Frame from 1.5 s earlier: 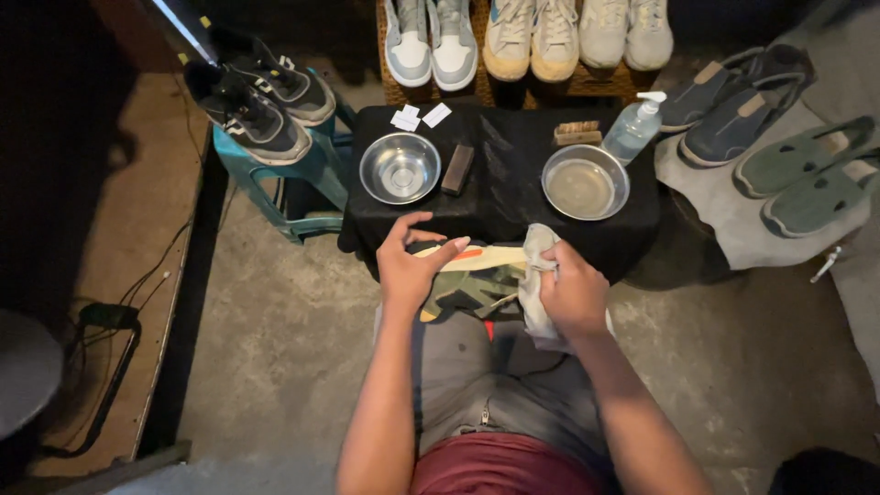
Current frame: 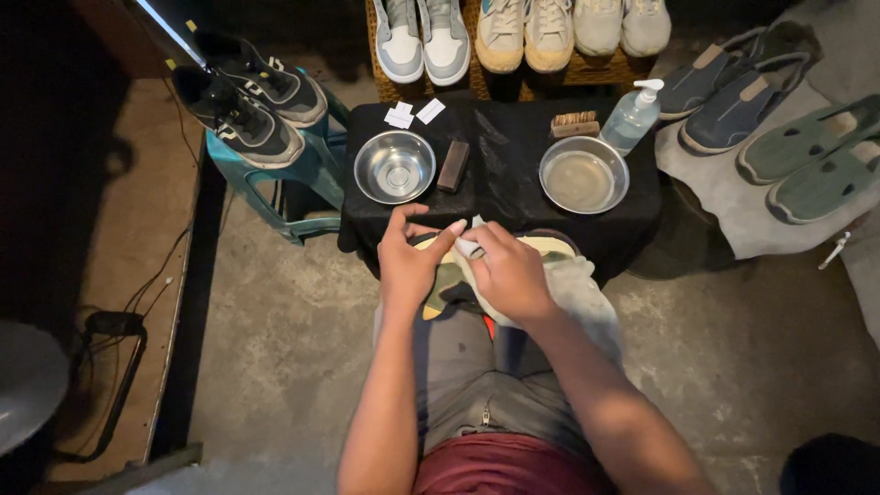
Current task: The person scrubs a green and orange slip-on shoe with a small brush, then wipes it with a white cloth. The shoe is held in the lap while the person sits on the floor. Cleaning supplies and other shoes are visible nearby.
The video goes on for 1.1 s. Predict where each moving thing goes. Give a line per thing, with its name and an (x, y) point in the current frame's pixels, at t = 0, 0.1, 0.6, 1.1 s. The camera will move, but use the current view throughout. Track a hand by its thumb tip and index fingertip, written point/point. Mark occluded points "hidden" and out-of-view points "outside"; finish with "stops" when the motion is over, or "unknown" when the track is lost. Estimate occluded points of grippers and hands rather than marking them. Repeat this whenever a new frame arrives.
green and orange shoe with cream sole: (459, 276) (465, 275) (475, 274) (478, 270)
white cloth: (573, 293) (575, 292) (535, 293) (564, 293)
right hand: (472, 255)/(468, 242) (490, 258)/(481, 244) (542, 250)/(540, 244) (579, 257)/(575, 243)

